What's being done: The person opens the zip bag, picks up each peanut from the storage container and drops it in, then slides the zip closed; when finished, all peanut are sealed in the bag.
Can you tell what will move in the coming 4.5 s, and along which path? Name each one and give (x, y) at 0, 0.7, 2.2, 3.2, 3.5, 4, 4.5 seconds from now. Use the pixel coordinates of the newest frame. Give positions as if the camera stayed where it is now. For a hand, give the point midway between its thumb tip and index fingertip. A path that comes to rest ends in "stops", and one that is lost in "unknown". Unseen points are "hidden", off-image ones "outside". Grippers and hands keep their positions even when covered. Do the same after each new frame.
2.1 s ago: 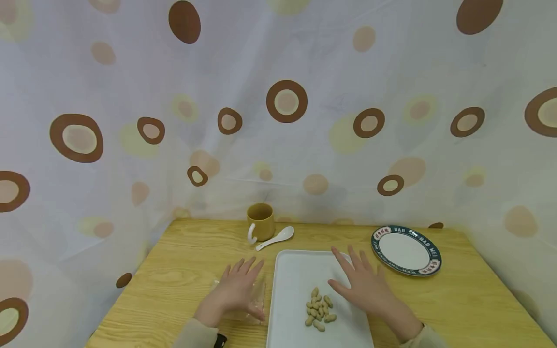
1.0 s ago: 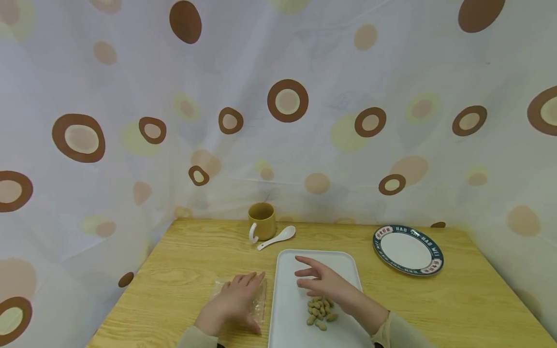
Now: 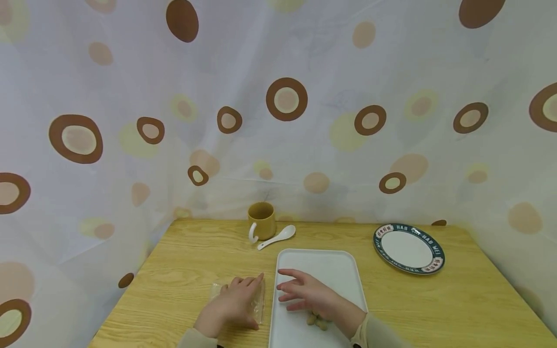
clear plastic zip bag: (238, 303) (244, 299) (256, 291) (255, 284) stops
left hand: (269, 296) (274, 290) (284, 282) (279, 265) stops

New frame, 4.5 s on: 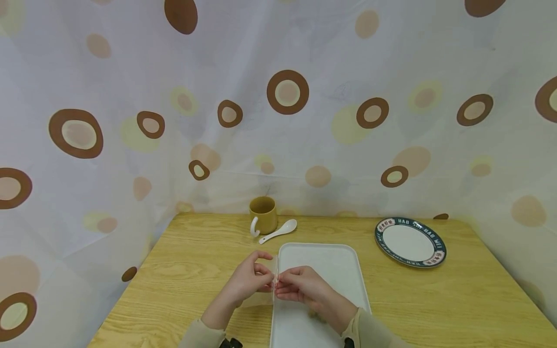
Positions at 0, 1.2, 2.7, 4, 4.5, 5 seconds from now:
left hand: (281, 262) (273, 259) (275, 258) (281, 256) (279, 254) (277, 252)
right hand: (283, 274) (289, 273) (297, 270) (292, 259) (289, 261) (289, 263)

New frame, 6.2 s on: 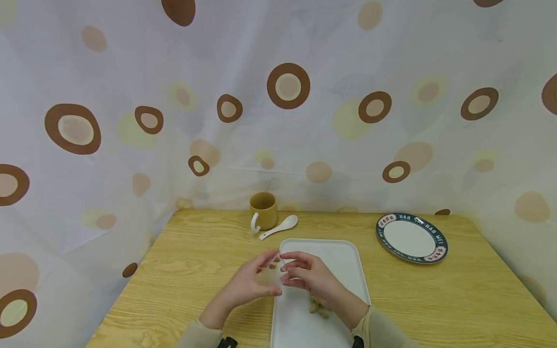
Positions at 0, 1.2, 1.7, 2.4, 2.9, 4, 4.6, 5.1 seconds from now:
peanut in shell: hidden (332, 289) (332, 289) (332, 290) (332, 289) (332, 284) (325, 275) (312, 268)
right hand: (290, 259) (317, 253) (326, 268) (328, 288) (329, 289) (332, 279) (324, 263) (315, 255)

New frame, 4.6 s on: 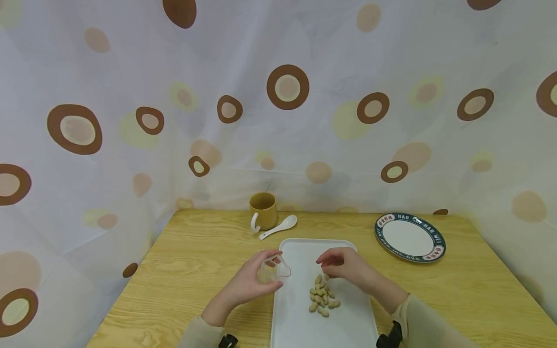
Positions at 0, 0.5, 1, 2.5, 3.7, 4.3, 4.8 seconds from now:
peanut in shell: (325, 274) (312, 267) (297, 260) hidden hidden hidden hidden
right hand: (324, 262) (314, 254) (302, 249) (303, 255) (333, 277) (336, 286) (335, 289)

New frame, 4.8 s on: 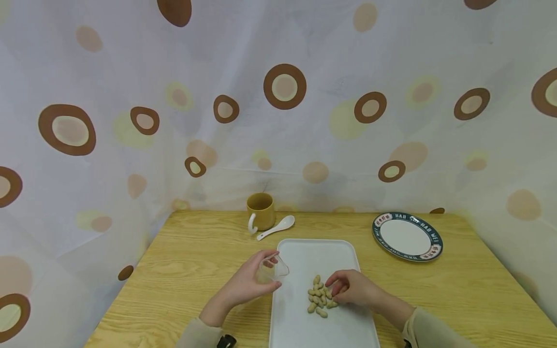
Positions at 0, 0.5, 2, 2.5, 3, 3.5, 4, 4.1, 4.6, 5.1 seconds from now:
peanut in shell: (329, 294) (328, 292) (309, 265) (295, 262) (285, 265) hidden hidden hidden hidden hidden
right hand: (334, 289) (332, 286) (313, 262) (300, 257) (291, 260) (297, 259) (307, 262) (309, 264) (320, 271) (329, 282)

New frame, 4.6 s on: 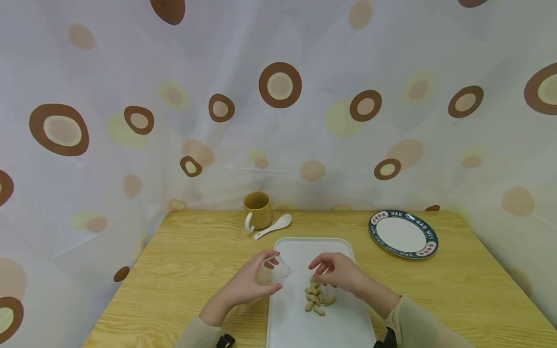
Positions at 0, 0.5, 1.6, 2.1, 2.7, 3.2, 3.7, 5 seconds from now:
peanut in shell: (329, 301) (329, 301) (328, 301) (327, 300) (322, 289) (312, 277) (296, 267) hidden
right hand: (317, 269) (326, 280) (333, 294) (334, 294) (330, 285) (317, 272) (302, 263) (303, 266)

